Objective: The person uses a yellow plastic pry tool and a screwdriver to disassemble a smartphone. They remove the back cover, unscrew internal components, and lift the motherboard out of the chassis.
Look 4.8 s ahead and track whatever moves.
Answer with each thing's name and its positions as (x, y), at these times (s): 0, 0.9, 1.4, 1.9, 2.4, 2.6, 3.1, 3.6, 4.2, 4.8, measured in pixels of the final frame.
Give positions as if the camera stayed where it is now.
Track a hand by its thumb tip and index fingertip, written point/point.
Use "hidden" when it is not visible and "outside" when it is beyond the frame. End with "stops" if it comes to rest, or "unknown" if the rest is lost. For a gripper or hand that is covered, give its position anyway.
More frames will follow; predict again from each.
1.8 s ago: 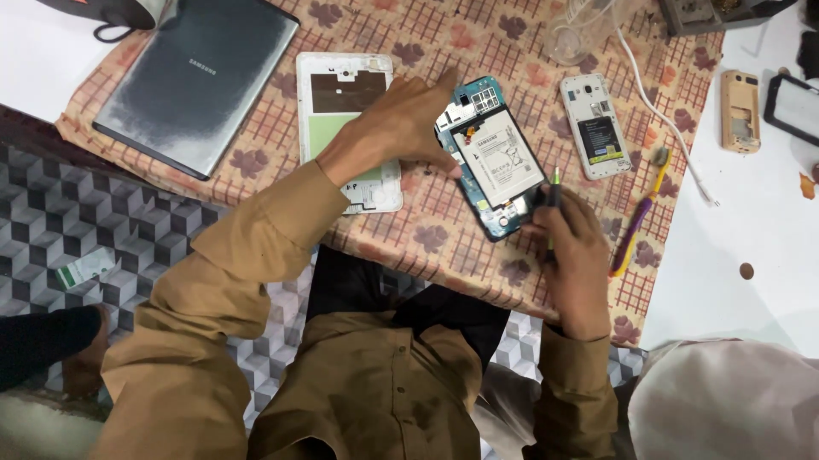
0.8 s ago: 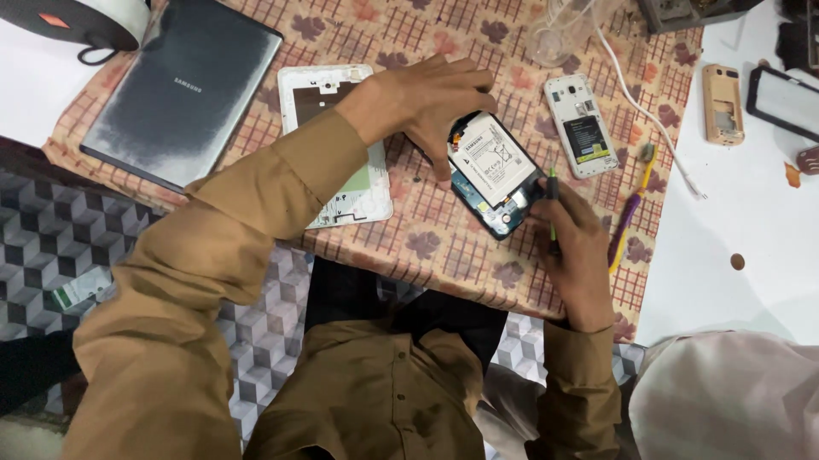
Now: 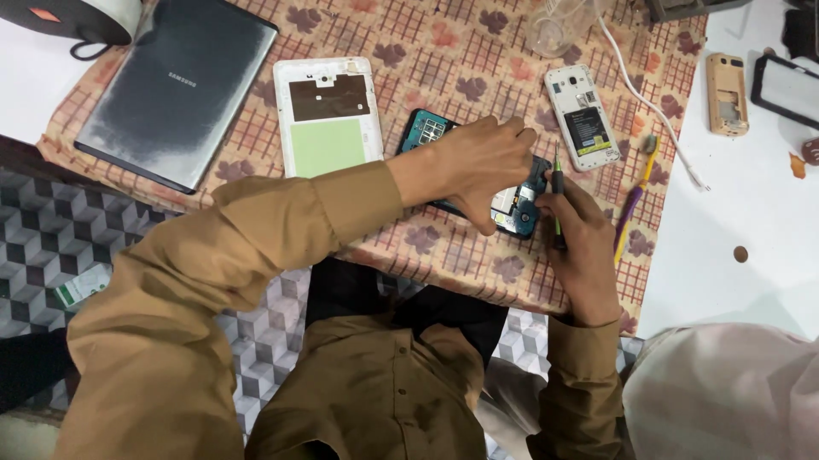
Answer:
black and green screwdriver: (558, 204) (554, 224) (565, 222) (575, 210) (554, 292) (543, 298) (558, 292) (562, 281) (567, 277) (585, 252)
left hand: (480, 224)/(488, 165) (485, 228)/(490, 178) (481, 210)/(496, 184) (473, 225)/(512, 160) (477, 220)/(502, 174) (475, 221)/(501, 173) (475, 226)/(499, 169) (473, 228)/(498, 167) (473, 224)/(522, 159) (459, 229)/(485, 144)
right hand: (548, 221)/(541, 199) (523, 241)/(539, 222) (518, 238)/(546, 224) (542, 216)/(552, 202) (549, 280)/(554, 272) (540, 283)/(545, 274) (553, 276)/(556, 267) (554, 269)/(562, 257) (553, 268)/(562, 252) (571, 235)/(568, 235)

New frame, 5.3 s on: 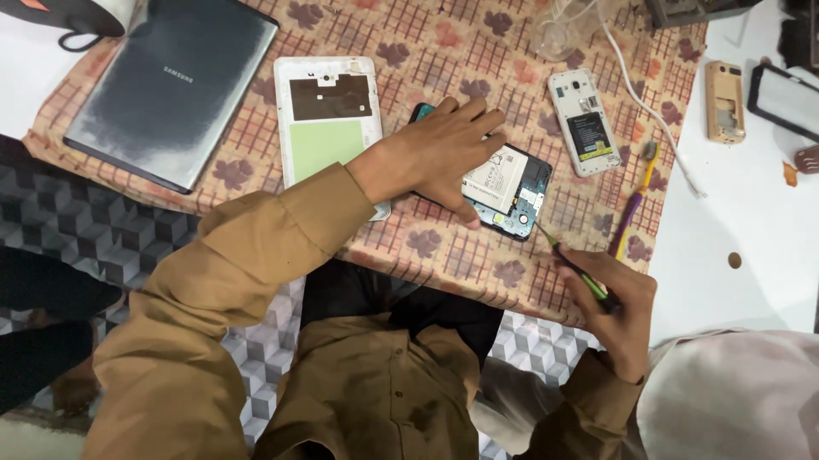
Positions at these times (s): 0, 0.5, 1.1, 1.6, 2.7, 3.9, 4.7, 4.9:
black and green screwdriver: (580, 272) (585, 246) (587, 254) (582, 261) (581, 260) (577, 188) (567, 179) (562, 177)
purple and yellow toothbrush: (633, 204) (633, 204) (629, 200) (616, 200) (601, 194) stops
left hand: (462, 227)/(491, 142) (457, 227)/(495, 143) (433, 226)/(499, 151) stops
right hand: (559, 270)/(566, 252) (572, 243)/(573, 227) (571, 254)/(566, 235) (564, 261)/(562, 240) (565, 257)/(562, 240) (568, 182)/(559, 202) (559, 175)/(551, 184) (562, 166)/(552, 187)

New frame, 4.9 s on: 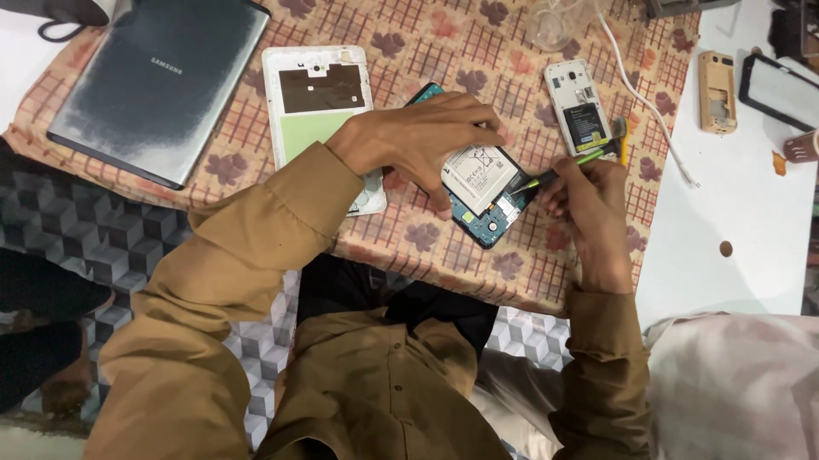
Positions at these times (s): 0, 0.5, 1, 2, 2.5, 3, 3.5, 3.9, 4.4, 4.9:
black and green screwdriver: (561, 170) (551, 164) (548, 160) (539, 206) (534, 194) (535, 195) (532, 196) (530, 195) (526, 195) (465, 214)
left hand: (429, 214)/(499, 140) (426, 214)/(496, 148) (426, 212)/(498, 149) (430, 216)/(498, 147) (432, 216)/(498, 147) (429, 219)/(497, 147) (374, 172)/(448, 98) (375, 161)/(440, 104) (388, 156)/(439, 90) (393, 160)/(474, 77)
right hand: (560, 159)/(550, 180) (548, 154)/(545, 171) (543, 148)/(544, 155) (499, 232)/(537, 198) (495, 243)/(534, 206) (494, 240)/(533, 208) (493, 236)/(530, 200) (491, 235)/(528, 200) (494, 232)/(528, 189) (448, 220)/(461, 197)

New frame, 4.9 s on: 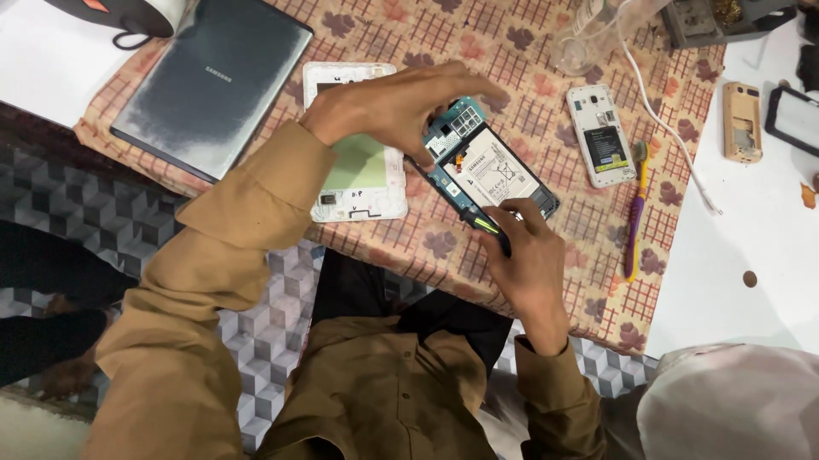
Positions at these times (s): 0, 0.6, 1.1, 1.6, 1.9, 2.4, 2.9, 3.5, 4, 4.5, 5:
opened Samsung device with teal circuit board and white battery: (489, 172) (495, 171) (496, 169) (496, 168) (498, 170) (502, 164) (504, 160) (497, 157) stops
black and green screwdriver: (490, 229) (497, 228) (546, 236) (547, 236) (547, 236) (547, 237) (544, 240) (544, 239) (573, 183) stops
left hand: (424, 173)/(506, 100) (415, 184)/(462, 132) (425, 171)/(438, 160) (429, 163)/(429, 158) (429, 163)/(428, 156) (467, 165)/(445, 162) (432, 153)/(428, 159) (467, 179)/(466, 184) (485, 183)/(468, 184) (491, 203)/(473, 203) (507, 218)/(504, 210)
right hand: (473, 233)/(487, 212) (503, 231)/(498, 209) (544, 236)/(547, 211) (544, 236)/(548, 211) (544, 236)/(548, 212) (544, 236)/(548, 209) (540, 237)/(543, 210) (541, 237)/(544, 212) (564, 182)/(566, 168) (562, 184)/(563, 179) (563, 187)/(562, 179)

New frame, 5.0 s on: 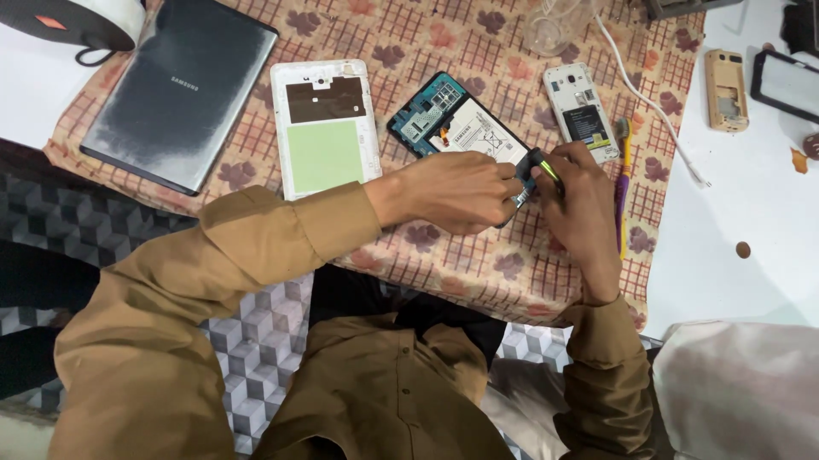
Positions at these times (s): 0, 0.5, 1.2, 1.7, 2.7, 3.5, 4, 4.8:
black and green screwdriver: (549, 171) (550, 173) (550, 177) (542, 183) (543, 190) (544, 187) (545, 187) (553, 184)
left hand: (485, 209)/(481, 201) (486, 221)/(474, 211) (497, 201)/(488, 205) (488, 220)/(482, 210) (487, 209)/(484, 207) (503, 220)/(519, 184) (506, 216)/(518, 186) (515, 204)/(527, 176)
right hand: (540, 172)/(539, 164) (539, 176)/(538, 167) (536, 179)/(536, 168) (526, 189)/(535, 178) (528, 191)/(537, 190) (531, 192)/(539, 189) stops

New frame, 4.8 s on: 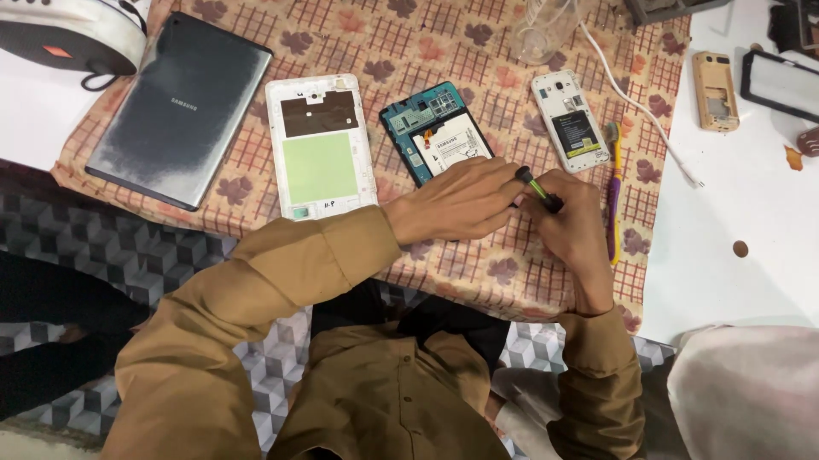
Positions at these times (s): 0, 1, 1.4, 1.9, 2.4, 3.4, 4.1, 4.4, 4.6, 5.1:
opened Samsung device with teal circuit board and white battery: (450, 156) (455, 161) (453, 170) (454, 172) (450, 173) (467, 159) (475, 160) (475, 161) (481, 160) (467, 172)
black and green screwdriver: (540, 190) (535, 190) (537, 188) (537, 190) (508, 221) (510, 229) (509, 231) (511, 232) (514, 233) (526, 241)
left hand: (502, 212)/(513, 184) (442, 112)/(423, 89) (434, 122)/(414, 102) (441, 127)/(442, 90) (433, 128)/(439, 78) (414, 186)/(438, 126) (414, 176)/(434, 157) (420, 191)/(452, 152) (442, 165)/(465, 113) (464, 127)/(449, 111)
right hand: (523, 202)/(527, 192) (516, 197)/(521, 187) (523, 197)/(524, 188) (525, 198)/(526, 189) (484, 230)/(500, 214) (508, 239)/(505, 213) (510, 236)/(506, 212) (509, 234)/(506, 212) (509, 234)/(509, 213) (521, 239)/(526, 220)

